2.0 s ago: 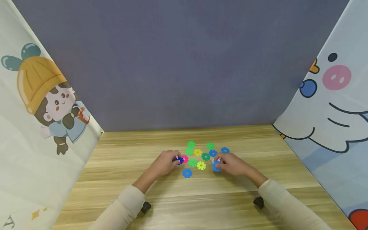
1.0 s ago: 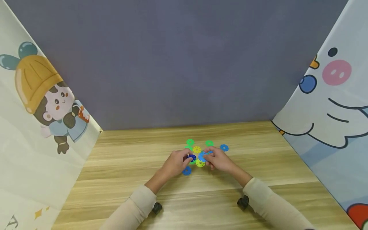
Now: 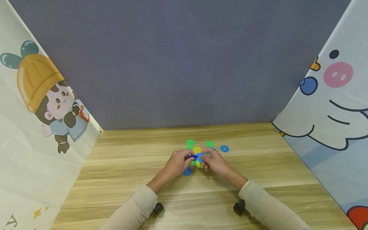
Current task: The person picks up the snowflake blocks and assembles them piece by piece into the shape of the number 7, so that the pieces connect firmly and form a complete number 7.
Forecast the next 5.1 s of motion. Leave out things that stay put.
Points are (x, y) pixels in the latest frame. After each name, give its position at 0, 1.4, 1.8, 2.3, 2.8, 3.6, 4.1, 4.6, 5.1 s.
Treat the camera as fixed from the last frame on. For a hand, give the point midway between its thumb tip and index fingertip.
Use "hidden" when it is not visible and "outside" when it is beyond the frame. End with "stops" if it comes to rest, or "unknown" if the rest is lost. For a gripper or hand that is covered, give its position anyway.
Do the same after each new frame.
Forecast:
white snowflake block: (215, 159) (215, 159) (215, 159) (215, 159) (216, 158) (214, 158) (207, 156) (205, 156) (204, 154)
right hand: (202, 157) (211, 155) (214, 156) (218, 161) (219, 161) (217, 158) (209, 157) (207, 157) (206, 155)

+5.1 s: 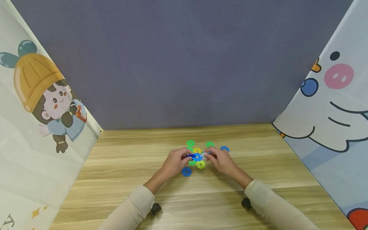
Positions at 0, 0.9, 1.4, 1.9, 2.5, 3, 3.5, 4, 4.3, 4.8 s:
left hand: (194, 159) (196, 158) (197, 157) (196, 156) (197, 155) (196, 156) (196, 156) (198, 159) (196, 157) (201, 157)

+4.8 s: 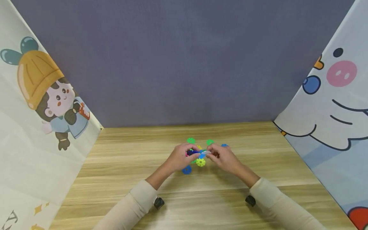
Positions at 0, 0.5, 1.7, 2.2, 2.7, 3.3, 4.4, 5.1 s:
dark navy snowflake block: (192, 152) (192, 153) (185, 154) stops
white snowflake block: (206, 152) (203, 154) (196, 156) (195, 157) (195, 157) (195, 157) stops
blue snowflake block: hidden hidden (212, 150) (212, 150) (213, 149) (216, 148) (210, 154) (206, 156)
right hand: (208, 156) (205, 158) (215, 149) (216, 149) (216, 151) (219, 152) (212, 156) (208, 159)

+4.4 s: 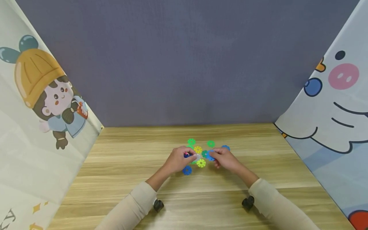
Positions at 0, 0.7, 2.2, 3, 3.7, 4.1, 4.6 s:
blue snowflake block: (210, 155) (206, 157) (206, 160) (205, 161) (204, 157) stops
right hand: (212, 157) (208, 160) (210, 165) (206, 165) (205, 161) (209, 159) (213, 152)

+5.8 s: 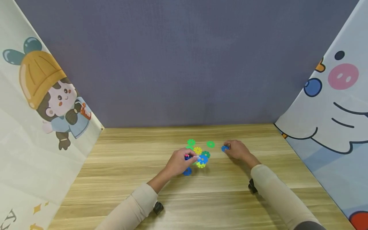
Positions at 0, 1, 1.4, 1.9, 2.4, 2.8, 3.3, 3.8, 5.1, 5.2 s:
blue snowflake block: (225, 148) (229, 151) (225, 152) (217, 155) (212, 158) (211, 157) (211, 156) (208, 155) (204, 161) (203, 161)
right hand: (226, 148) (230, 151) (227, 152) (219, 155) (214, 159) (213, 160) (212, 158) (210, 158) (206, 164) (206, 164)

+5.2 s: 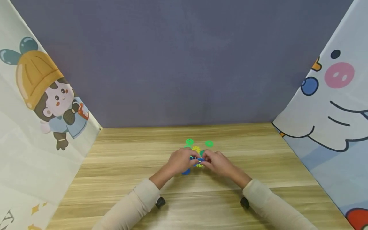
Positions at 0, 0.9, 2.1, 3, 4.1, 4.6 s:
blue snowflake block: (193, 160) (189, 159) stops
right hand: (203, 163) (207, 152) (208, 155) (205, 157) (203, 156) (204, 154)

